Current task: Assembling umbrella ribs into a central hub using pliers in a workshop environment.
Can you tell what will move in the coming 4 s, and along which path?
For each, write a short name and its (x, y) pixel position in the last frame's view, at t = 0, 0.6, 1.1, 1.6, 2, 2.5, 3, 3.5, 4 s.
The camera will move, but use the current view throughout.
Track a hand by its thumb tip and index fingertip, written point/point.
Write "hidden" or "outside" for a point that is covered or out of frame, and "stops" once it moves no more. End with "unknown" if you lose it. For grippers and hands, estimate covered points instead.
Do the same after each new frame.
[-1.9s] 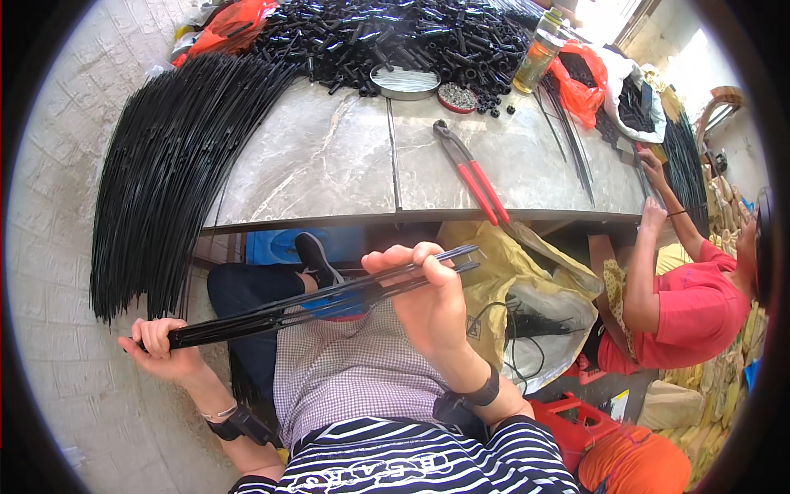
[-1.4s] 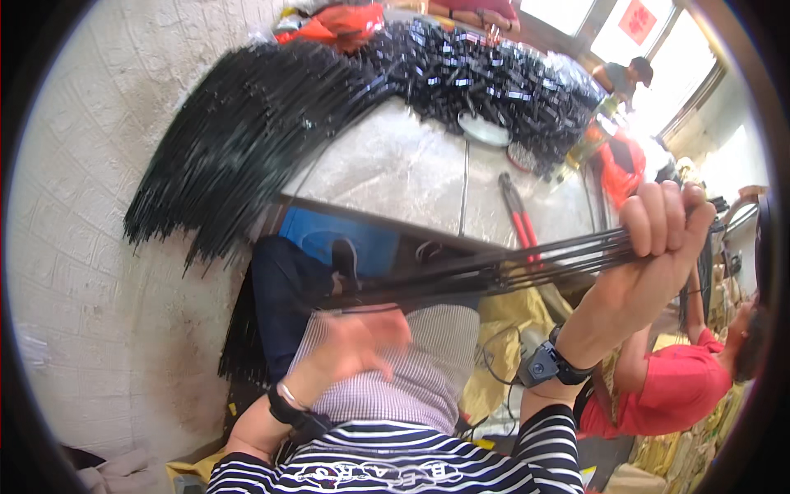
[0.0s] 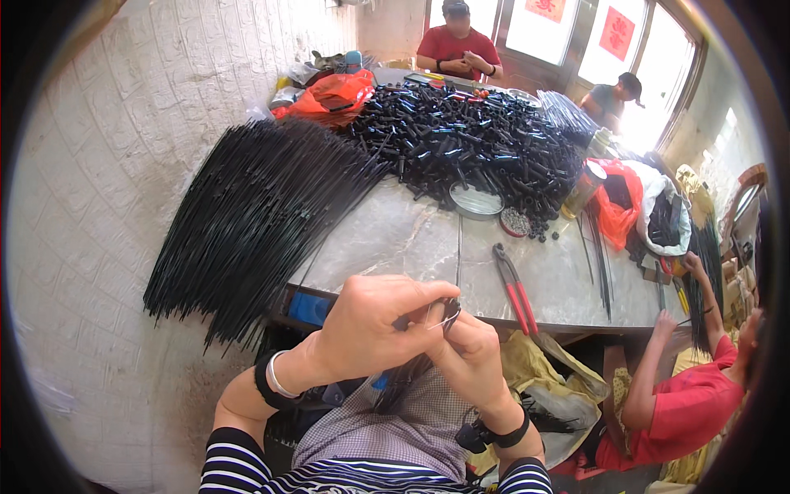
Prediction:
bundle of black umbrella ribs: (407, 368) (419, 332) (432, 325) (428, 334) (424, 343) (418, 349) (420, 360) (423, 355) (426, 354)
round black plastic hub: (542, 238) (542, 238) (542, 238) (542, 238) (538, 261) (469, 282) (479, 306) (478, 312) (475, 298)
left hand: (432, 318)/(449, 290) (425, 302)/(447, 280) (436, 302)/(457, 282) (431, 296)/(450, 276) (445, 288)/(463, 266) (449, 282)/(462, 251) (452, 298)/(474, 272) (446, 294)/(469, 266) (447, 291)/(464, 257)
right hand: (415, 338)/(421, 328) (446, 326)/(450, 308) (539, 249)/(541, 242) (546, 269)/(546, 267) (538, 277)/(537, 267) (453, 312)/(466, 288) (464, 302)/(486, 284) (479, 301)/(484, 277) (473, 294)/(479, 277)

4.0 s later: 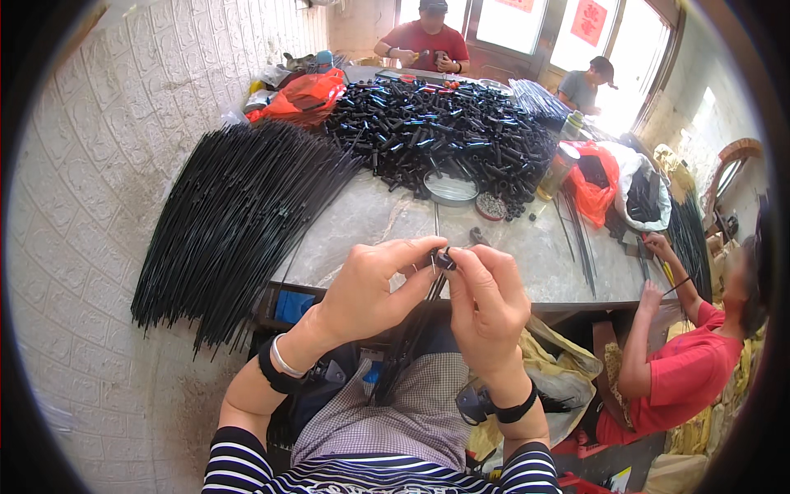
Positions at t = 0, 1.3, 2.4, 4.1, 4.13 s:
round black plastic hub: (444, 259) (423, 252) (445, 241) (443, 233) (444, 233)
left hand: (426, 273)/(440, 238) (414, 275)/(427, 248) (406, 272)/(419, 255) (409, 259)/(425, 229) (409, 259)/(426, 228)
right hand: (452, 273)/(455, 255) (425, 281)/(440, 255) (417, 288)/(433, 270) (422, 276)/(431, 261) (423, 277)/(432, 262)

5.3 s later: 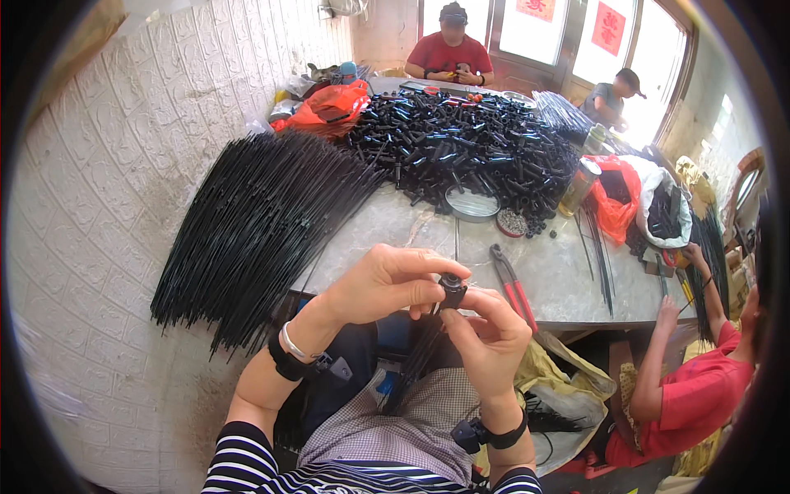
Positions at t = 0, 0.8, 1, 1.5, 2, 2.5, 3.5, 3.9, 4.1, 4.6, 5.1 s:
bundle of black umbrella ribs: (420, 352) (419, 350) (418, 350) (406, 354) (411, 346) (437, 350) (391, 329) (370, 328) (372, 332) (376, 338) (380, 342)
red-handled pliers: (512, 285) (512, 285) (512, 285) (512, 285) (512, 285) (512, 285) (516, 281) (449, 367) (441, 375) (454, 369) (454, 379)
round black plastic hub: (452, 288) (454, 284) (451, 283) (430, 281) (435, 268) (449, 310) (390, 302) (388, 308) (392, 314) (397, 319) (400, 327)
left hand: (443, 303)/(459, 275) (451, 304)/(461, 270) (443, 298)/(460, 270) (432, 296)/(453, 268) (426, 278)/(455, 257) (449, 316)/(466, 263) (376, 285)/(417, 292) (370, 283)/(417, 294) (374, 288)/(419, 298) (386, 296)/(420, 307) (396, 305)/(425, 317)
right hand: (447, 314)/(455, 290) (443, 309)/(449, 299) (441, 308)/(448, 294) (425, 303)/(450, 291) (407, 327)/(400, 315) (466, 321)/(463, 296) (516, 294)/(524, 288) (473, 378)/(454, 373) (464, 385)/(439, 390) (459, 397)/(461, 389) (455, 403)/(462, 376)

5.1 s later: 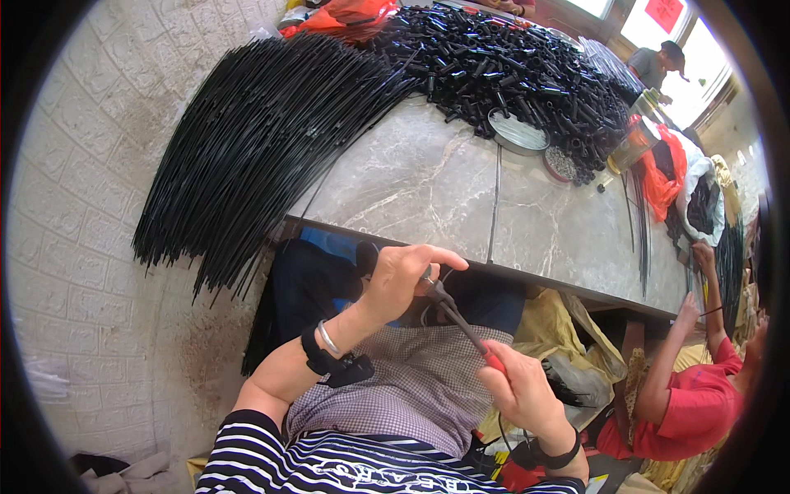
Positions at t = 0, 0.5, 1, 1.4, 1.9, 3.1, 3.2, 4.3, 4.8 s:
bundle of black umbrella ribs: (397, 291) (398, 293) (399, 295) (397, 295) (402, 294) (420, 263) (423, 266) (426, 288) (432, 304)
red-handled pliers: (479, 343) (481, 338) (480, 336) (470, 350) (475, 334) (545, 233) stops
round black plastic hub: (426, 274) (430, 273) (432, 280) (429, 281) hidden (431, 233) (435, 237) (435, 259) (424, 270)
left hand: (424, 246)/(458, 264) (428, 247)/(457, 267) (429, 253)/(457, 274) (428, 255)/(455, 275) (433, 247)/(457, 275) (424, 239)/(437, 239) (428, 243)/(441, 242) (434, 265)/(442, 265) (420, 280)/(431, 273)
right hand: (477, 373)/(489, 341) (482, 362)/(492, 329) (478, 358)/(493, 341) (476, 396)/(471, 385) (473, 357)/(477, 321) (566, 200)/(570, 193) (568, 192)/(572, 188) (581, 174)/(579, 175) (579, 215)/(577, 216)

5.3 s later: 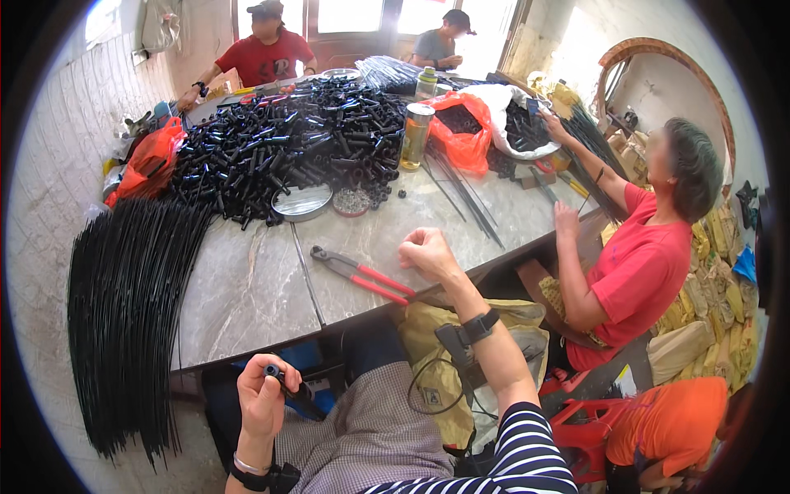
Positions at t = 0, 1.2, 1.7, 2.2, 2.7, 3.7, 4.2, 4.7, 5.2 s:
bundle of black umbrella ribs: (296, 393) (295, 385) (275, 389) (272, 393) (274, 393) stops
round black plastic hub: (273, 372) (289, 358) (269, 363) (265, 368) stops
left hand: (270, 381)/(282, 367) (290, 364)/(300, 352) (270, 373)/(281, 354) (272, 378)/(274, 360) (270, 378)/(280, 361) stops
right hand: (400, 245)/(402, 246) (353, 300)/(343, 298) (300, 302)/(296, 291) (319, 285)/(315, 279) (306, 303)/(305, 299) (309, 294)/(304, 291) (306, 298)/(301, 295) (305, 302)/(303, 300) (306, 294)/(307, 291)

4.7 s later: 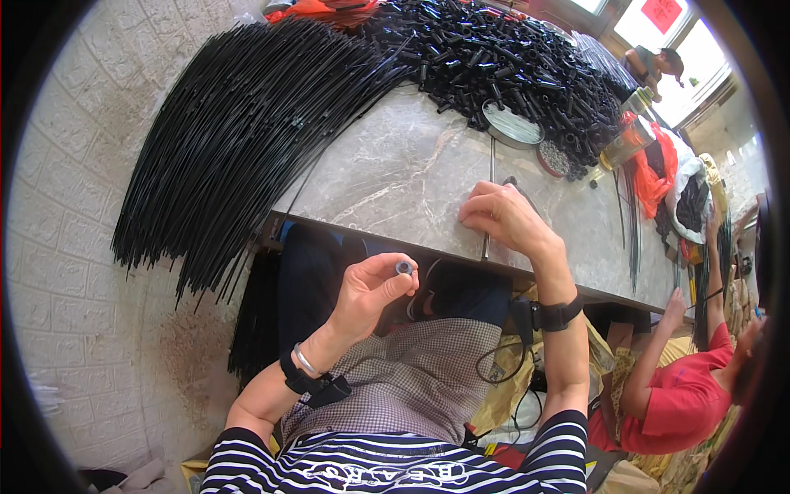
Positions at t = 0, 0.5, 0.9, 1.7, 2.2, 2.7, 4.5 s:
red-handled pliers: (531, 207) (531, 207) (531, 207) (531, 207) (531, 207) (531, 207) (447, 336)
small metal pin: hidden hidden (478, 242) (428, 274) (427, 276) (426, 276) hidden
left hand: (408, 280)/(416, 266) (408, 286)/(418, 271) (410, 278)/(419, 261) (416, 288)/(426, 259) (417, 288)/(425, 262) (416, 290)/(425, 263) (379, 229)/(422, 267)
right hand: (470, 223)/(467, 219) (475, 215)/(476, 213) (483, 244)/(481, 237) (437, 279)/(451, 263) (437, 279)/(449, 265) (436, 280)/(447, 266) (470, 350)/(441, 343)

